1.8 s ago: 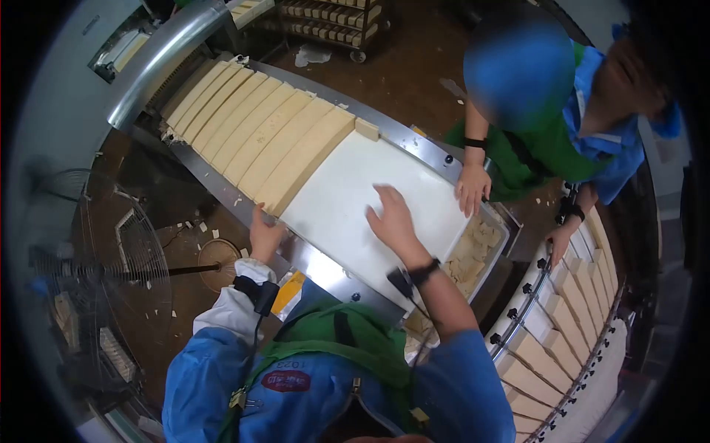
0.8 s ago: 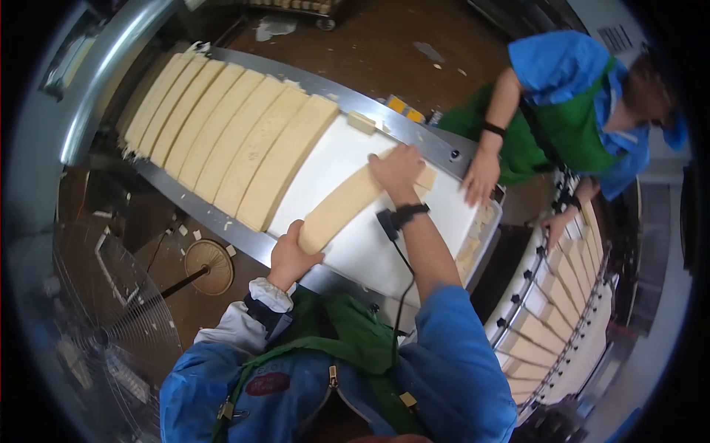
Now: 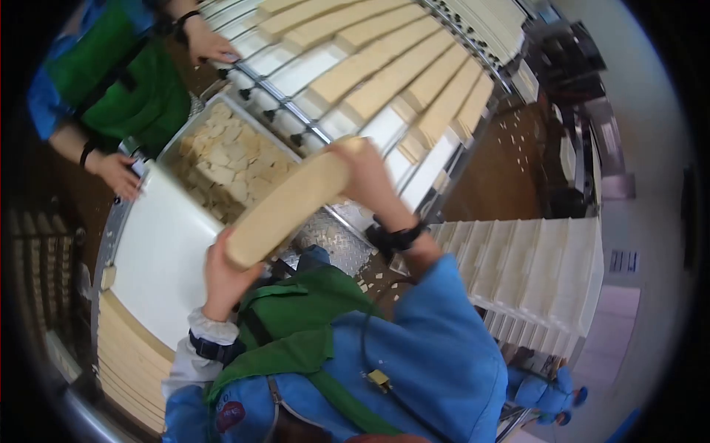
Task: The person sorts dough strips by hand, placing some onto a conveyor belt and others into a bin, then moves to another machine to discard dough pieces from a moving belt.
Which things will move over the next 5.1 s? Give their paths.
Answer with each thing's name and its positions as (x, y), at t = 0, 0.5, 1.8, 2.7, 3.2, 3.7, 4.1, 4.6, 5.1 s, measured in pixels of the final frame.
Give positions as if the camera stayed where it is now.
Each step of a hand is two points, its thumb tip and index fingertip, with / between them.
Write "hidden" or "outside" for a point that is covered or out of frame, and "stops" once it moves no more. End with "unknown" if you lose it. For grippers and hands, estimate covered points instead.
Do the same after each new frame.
long pale dough strip: (293, 203) (445, 181) (461, 135) hidden hidden hidden hidden hidden hidden
long pale dough strip: (129, 357) (129, 357) (129, 357) (129, 357) (129, 357) (129, 357) (129, 357) (129, 357) (150, 317)
left hand: (256, 263)/(232, 228) (435, 235)/(413, 206) (284, 222)/(258, 208) (238, 365)/(232, 368) (256, 351)/(249, 353) (175, 342)/(164, 353) (140, 308)/(120, 311) (156, 340)/(144, 345) (183, 357)/(170, 362)
right hand: (333, 177)/(326, 151) (456, 168)/(439, 142) (419, 191)/(420, 156) (231, 330)/(215, 336) (244, 333)/(231, 341) (218, 305)/(203, 304) (198, 315)/(185, 312) (144, 323)/(132, 319) (113, 300)/(99, 283)

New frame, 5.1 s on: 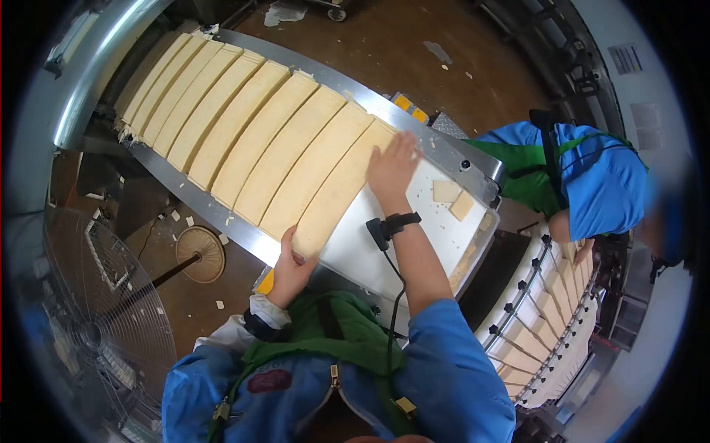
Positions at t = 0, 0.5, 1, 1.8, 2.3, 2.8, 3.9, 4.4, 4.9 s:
long pale dough strip: (341, 189) (343, 198) (416, 253) (531, 319) (534, 317) (539, 323) hidden hidden hidden
long pale dough strip: (312, 169) (312, 169) (312, 169) (312, 169) (312, 169) (312, 169) (369, 222) (374, 223) (441, 274)
left hand: (316, 258)/(293, 226) (327, 259)/(302, 227) (366, 281)/(370, 241) (515, 322)/(532, 305) (533, 318)/(538, 299) (529, 307)/(533, 297) (335, 273)/(313, 242) (352, 280)/(329, 241) (374, 286)/(377, 248)
right hand: (377, 148)/(402, 132) (364, 138)/(387, 126) (442, 254)/(471, 232) (532, 333)/(547, 320) (539, 328)/(549, 326) (519, 352)/(528, 348) (383, 171)/(402, 146) (393, 155)/(412, 146) (448, 274)/(475, 240)

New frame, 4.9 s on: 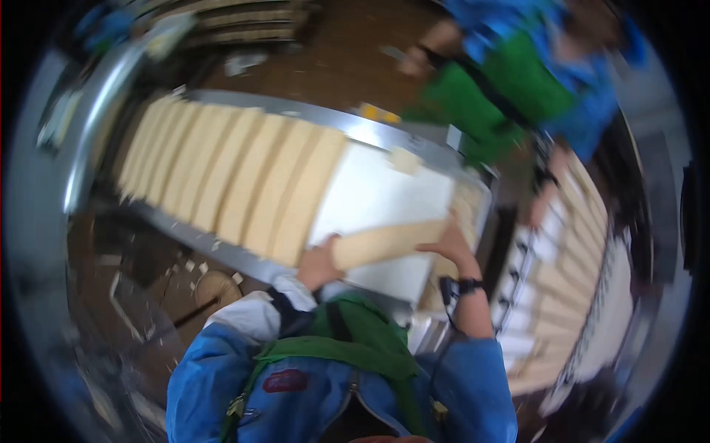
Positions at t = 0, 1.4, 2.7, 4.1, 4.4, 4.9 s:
long pale dough strip: (388, 241) (491, 327) (529, 344) stops
long pale dough strip: (280, 188) (280, 188) (280, 188) (377, 246) (428, 263) (512, 321)
left hand: (341, 274)/(337, 237) (510, 354)/(514, 338) (334, 280)/(313, 263) (335, 270)/(334, 234) (388, 278)/(394, 248) (502, 335)/(516, 310)
right hand: (418, 248)/(439, 207) (543, 337)/(544, 347) (474, 297)/(489, 279) (412, 268)/(428, 227) (472, 281)/(484, 263) (525, 335)/(536, 317)

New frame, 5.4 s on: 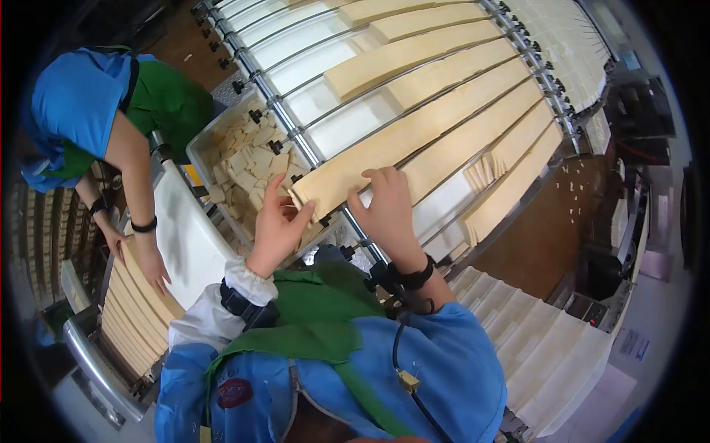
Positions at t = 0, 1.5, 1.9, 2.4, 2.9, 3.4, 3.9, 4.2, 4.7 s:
long pale dough strip: (133, 310) (133, 310) (133, 310) (133, 310) (149, 291) (154, 287) (191, 261) (315, 281) (424, 237)
left hand: (311, 205)/(284, 177) (188, 316)/(175, 310) (195, 349)/(186, 345) (202, 327)/(188, 324) (182, 324)/(170, 321) (175, 319)/(167, 309) (190, 301)/(172, 282) (276, 323)/(264, 280) (382, 292)/(373, 255)
right hand: (357, 192)/(367, 176) (224, 181)/(235, 140) (130, 278)/(127, 257) (168, 300)/(155, 298) (129, 272)/(118, 253) (130, 257)/(126, 237) (204, 243)/(190, 230) (380, 249)/(375, 223) (459, 157)/(472, 170)

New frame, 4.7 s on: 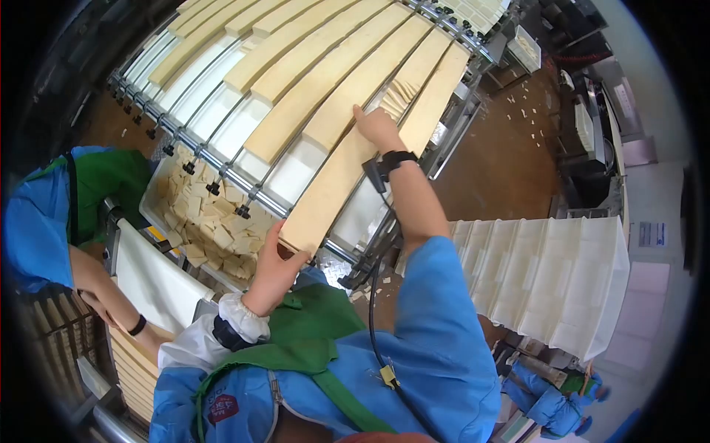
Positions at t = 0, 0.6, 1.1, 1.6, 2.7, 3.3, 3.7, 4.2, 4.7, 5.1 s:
long pale dough strip: (333, 187) (355, 153) (356, 154) (357, 153) (365, 151) hidden hidden hidden hidden hidden
small square dough piece: hidden hidden (320, 207) (321, 205) (209, 240) hidden hidden hidden hidden hidden
left hand: (308, 254)/(290, 223) (330, 215)/(310, 192) (323, 212)/(303, 192) (325, 210)/(310, 192) (207, 260)/(185, 249) (287, 305)/(284, 295) (437, 350)/(438, 341) (486, 355)/(488, 350) (522, 364)/(520, 361) (549, 314)/(547, 311)
right hand: (352, 107)/(376, 116) (374, 100)/(409, 91) (382, 100)/(423, 95) (380, 100)/(419, 95) (316, 211)/(326, 194) (343, 282)/(364, 253) (458, 356)/(469, 348) (485, 395)/(489, 398) (505, 389)/(505, 392) (547, 350)/(549, 349)

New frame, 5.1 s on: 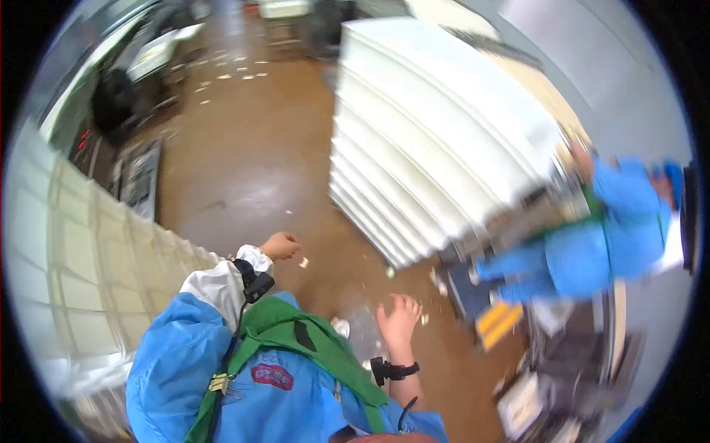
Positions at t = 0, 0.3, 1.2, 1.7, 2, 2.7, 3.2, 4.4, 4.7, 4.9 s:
left hand: (299, 246)/(297, 245) (243, 198)/(243, 200) (165, 106)/(165, 113) (158, 54)/(155, 59) (153, 62)/(150, 67) (171, 29)/(168, 31) (166, 33)/(163, 37) (115, 37)/(113, 39) (100, 53)/(96, 57) (100, 54)/(97, 58)
right hand: (380, 307)/(393, 296) (306, 135)/(309, 120) (203, 38)/(203, 36) (225, 44)/(227, 45) (177, 29)/(179, 30) (209, 14)/(209, 16) (170, 15)/(171, 17) (102, 52)/(101, 53) stops

